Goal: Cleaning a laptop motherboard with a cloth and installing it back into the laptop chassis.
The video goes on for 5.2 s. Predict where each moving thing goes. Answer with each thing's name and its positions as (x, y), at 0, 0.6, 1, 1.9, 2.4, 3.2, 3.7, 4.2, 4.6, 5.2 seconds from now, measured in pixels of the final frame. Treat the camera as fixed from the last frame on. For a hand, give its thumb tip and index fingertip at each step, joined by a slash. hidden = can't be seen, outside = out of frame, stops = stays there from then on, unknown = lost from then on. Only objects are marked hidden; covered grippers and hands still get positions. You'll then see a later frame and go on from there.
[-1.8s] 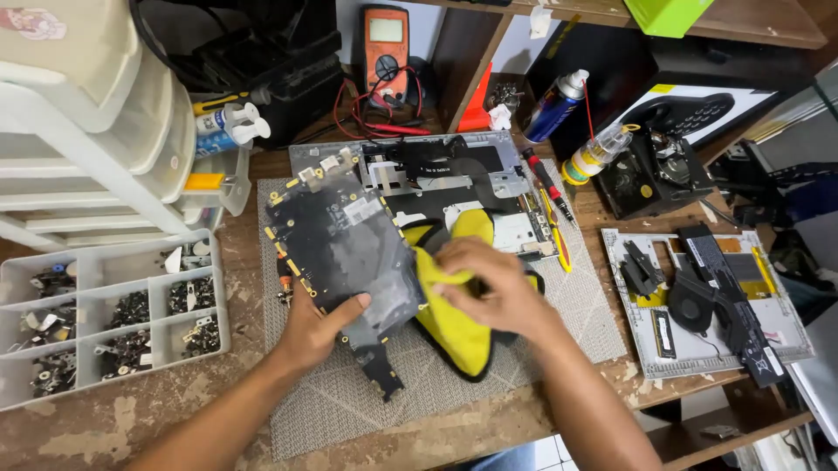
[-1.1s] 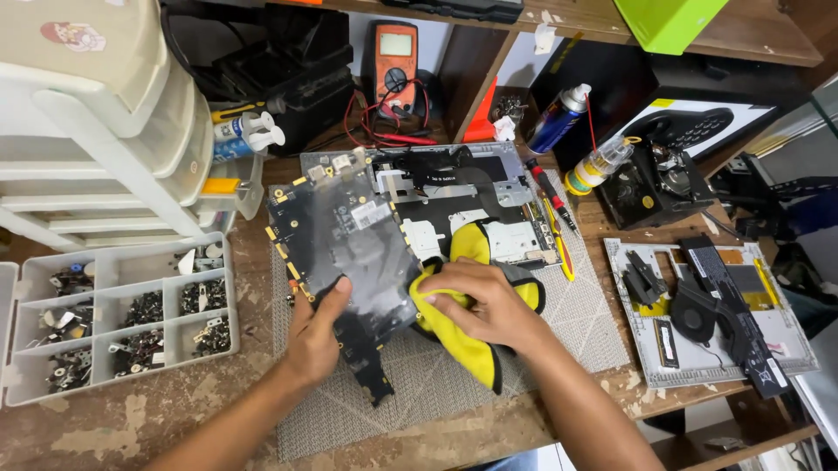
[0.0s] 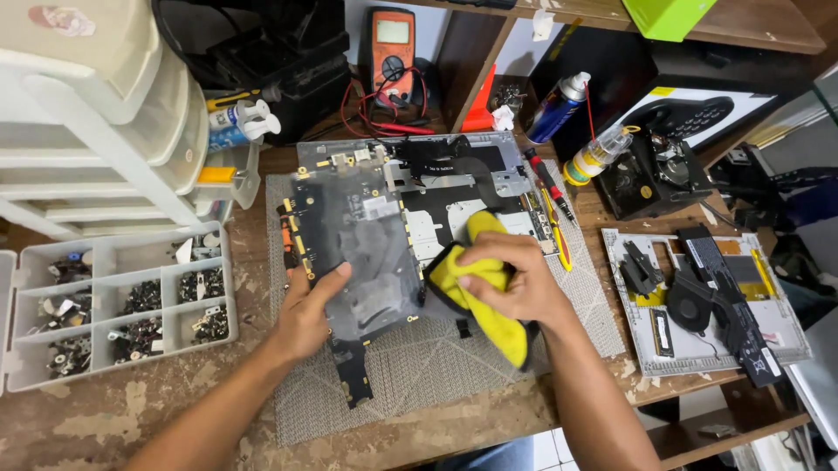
black laptop motherboard: (352, 250) (367, 259) (372, 272) (377, 286) (388, 304) (374, 300) (379, 303) (378, 312) stops
yellow and grey microfiber cloth: (484, 290) (476, 291) (477, 288) (484, 281) (493, 277) (497, 274) (500, 267) (485, 270) (492, 254) (483, 276)
left hand: (341, 285)/(352, 257) (351, 278)/(359, 295) (347, 282)/(355, 292) (356, 290)/(358, 289) (373, 299)/(381, 301) (344, 320)/(363, 309) (350, 314)/(361, 293) (338, 335)/(362, 307) (353, 391)/(362, 310) (320, 331)/(363, 315)
right hand: (460, 281)/(452, 272) (434, 281)/(411, 276) (437, 274)/(419, 271) (460, 269)/(447, 264) (459, 264)/(445, 262) (486, 245)/(482, 238) (498, 220)/(491, 219) (468, 239)/(478, 241) (507, 203)/(517, 212) (460, 237)/(470, 236)

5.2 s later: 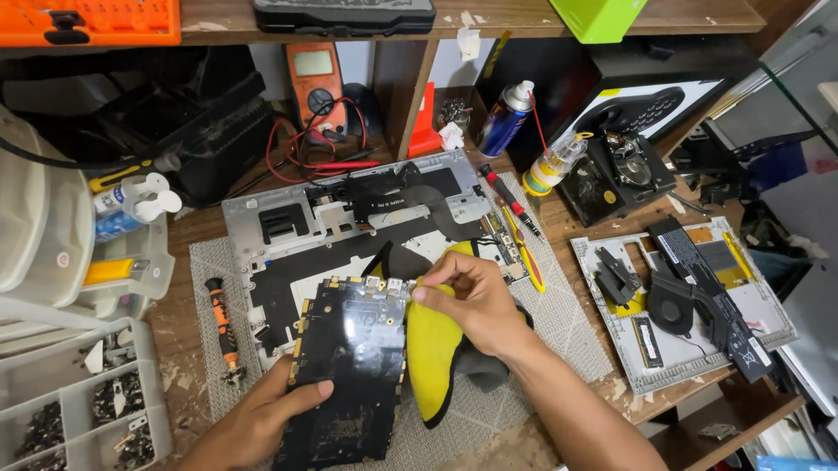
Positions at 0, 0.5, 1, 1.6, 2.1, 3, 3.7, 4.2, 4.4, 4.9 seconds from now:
black laptop motherboard: (348, 374) (350, 373) (354, 367) (351, 377) (355, 374) (353, 381) (357, 371) (347, 357) (351, 356) (345, 360)
yellow and grey microfiber cloth: (445, 336) (442, 328) (443, 334) (447, 325) (439, 319) (444, 328) (451, 318) (449, 335) stops
left hand: (282, 405)/(326, 381) (319, 390)/(330, 377) (329, 378)/(307, 389) (329, 381)/(309, 391) (332, 381)/(294, 384) (338, 380)/(360, 383) (333, 374)/(347, 356) (322, 366)/(328, 341) (319, 371)/(329, 344) (333, 368)/(335, 330)
right hand: (414, 295)/(425, 292) (432, 279)/(433, 270) (421, 289)/(425, 281) (411, 306)/(405, 294) (422, 291)/(401, 275) (416, 293)/(398, 285) (475, 283)/(466, 271) (441, 307)/(437, 284) (404, 310)/(400, 300) (398, 312)/(383, 308)

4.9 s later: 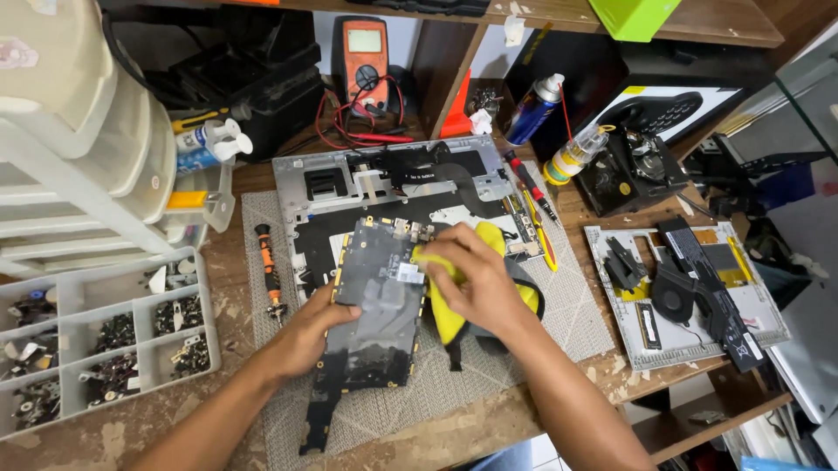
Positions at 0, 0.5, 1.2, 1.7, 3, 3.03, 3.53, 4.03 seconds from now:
black laptop motherboard: (373, 310) (367, 303) (365, 300) (362, 297) (340, 274) (340, 274) (334, 265) (318, 248)
left hand: (365, 312)/(364, 284) (352, 305)/(349, 278) (344, 298)/(342, 275) (335, 294)/(336, 274) (318, 286)/(319, 273) (320, 285)/(321, 273) (322, 275)/(329, 264) (308, 284)/(327, 266)
right hand: (429, 265)/(416, 259) (445, 265)/(441, 258) (421, 302)/(408, 301) (425, 283)/(409, 283) (417, 307)/(404, 307) (419, 309)/(405, 310) (431, 320)/(416, 322) (412, 283)/(405, 274)

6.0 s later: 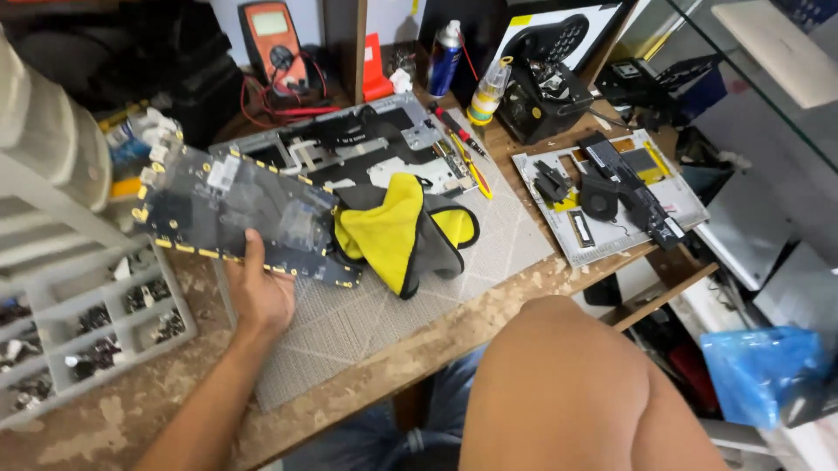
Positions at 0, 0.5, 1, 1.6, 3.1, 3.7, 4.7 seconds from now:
black laptop motherboard: (240, 212) (259, 220) (259, 220) (249, 221) (265, 213) (270, 212) (276, 223)
yellow and grey microfiber cloth: (401, 234) (401, 234) (401, 234) (394, 248) (380, 256) (386, 249) (364, 265)
left hand: (248, 236)/(245, 221) (255, 234)/(271, 252) (267, 244)/(284, 252) (286, 255)/(277, 227) (317, 261)/(303, 227) (315, 253)/(295, 229) (278, 256)/(304, 279)

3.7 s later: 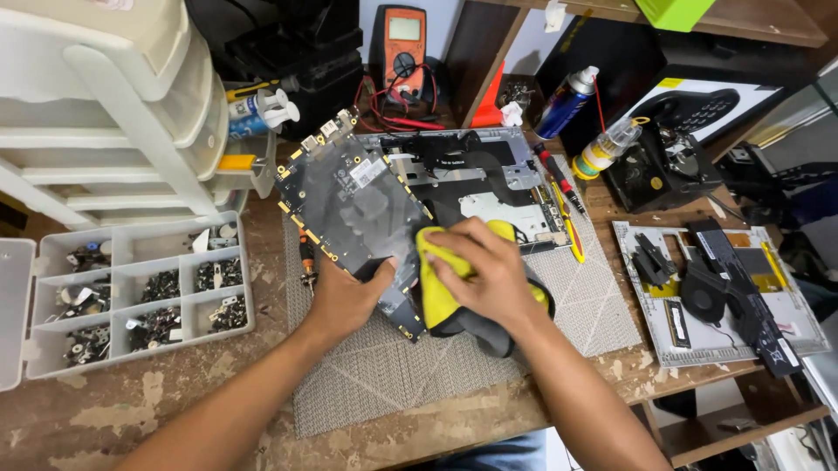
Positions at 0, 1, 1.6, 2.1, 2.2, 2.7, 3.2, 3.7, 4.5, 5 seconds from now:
black laptop motherboard: (359, 212) (359, 223) (359, 219) (357, 217) (361, 219) (360, 217) (357, 221) (358, 222) (320, 215) (301, 228)
yellow and grey microfiber cloth: (474, 285) (449, 297) (445, 294) (445, 295) (447, 298) (448, 301) (466, 304) (462, 305) (474, 309) (471, 283)
left hand: (393, 266)/(377, 235) (353, 258)/(369, 288) (355, 253)/(371, 283) (352, 259)/(369, 295) (350, 259)/(372, 293) (345, 247)/(361, 282) (339, 239)/(358, 245) (340, 253)/(354, 239) (321, 261)/(331, 237) (389, 273)/(398, 242)
right hand: (431, 254)/(421, 242) (393, 271)/(379, 271) (393, 275)/(379, 272) (393, 273)/(381, 270) (392, 284)/(376, 285) (395, 292)/(384, 287) (423, 299)/(415, 299) (402, 297)/(387, 300) (427, 318)/(419, 313) (455, 249)/(458, 241)

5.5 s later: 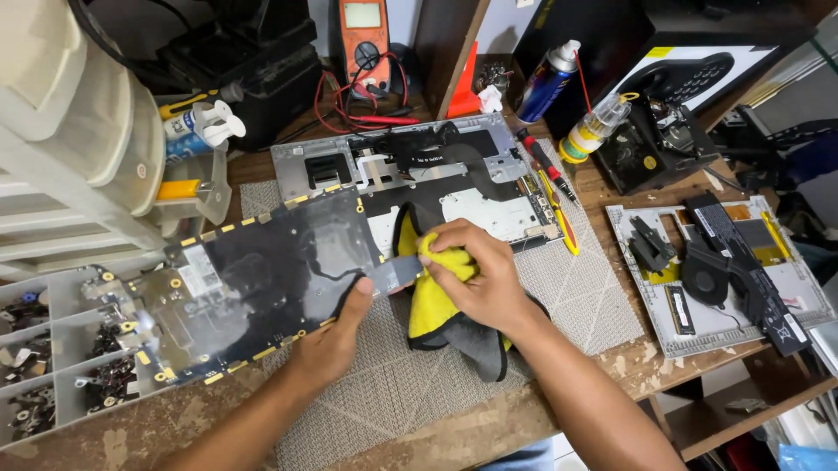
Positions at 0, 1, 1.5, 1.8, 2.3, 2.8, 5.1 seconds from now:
black laptop motherboard: (255, 284) (237, 290) (229, 282) (231, 275) (240, 273) (250, 290) (291, 248)
yellow and grey microfiber cloth: (454, 290) (460, 298) (456, 298) (461, 294) (462, 277) (453, 295) (443, 314)
left hand: (366, 280)/(380, 262) (355, 274)/(383, 254) (335, 274)/(339, 339) (337, 276)/(325, 341) (344, 277)/(352, 327) (356, 287)/(365, 277) (356, 279)/(375, 281)
right hand: (424, 261)/(431, 250) (415, 263)/(417, 251) (451, 265)/(450, 263) (442, 255)/(437, 249) (452, 239)/(444, 234) (392, 280)/(382, 273) unknown

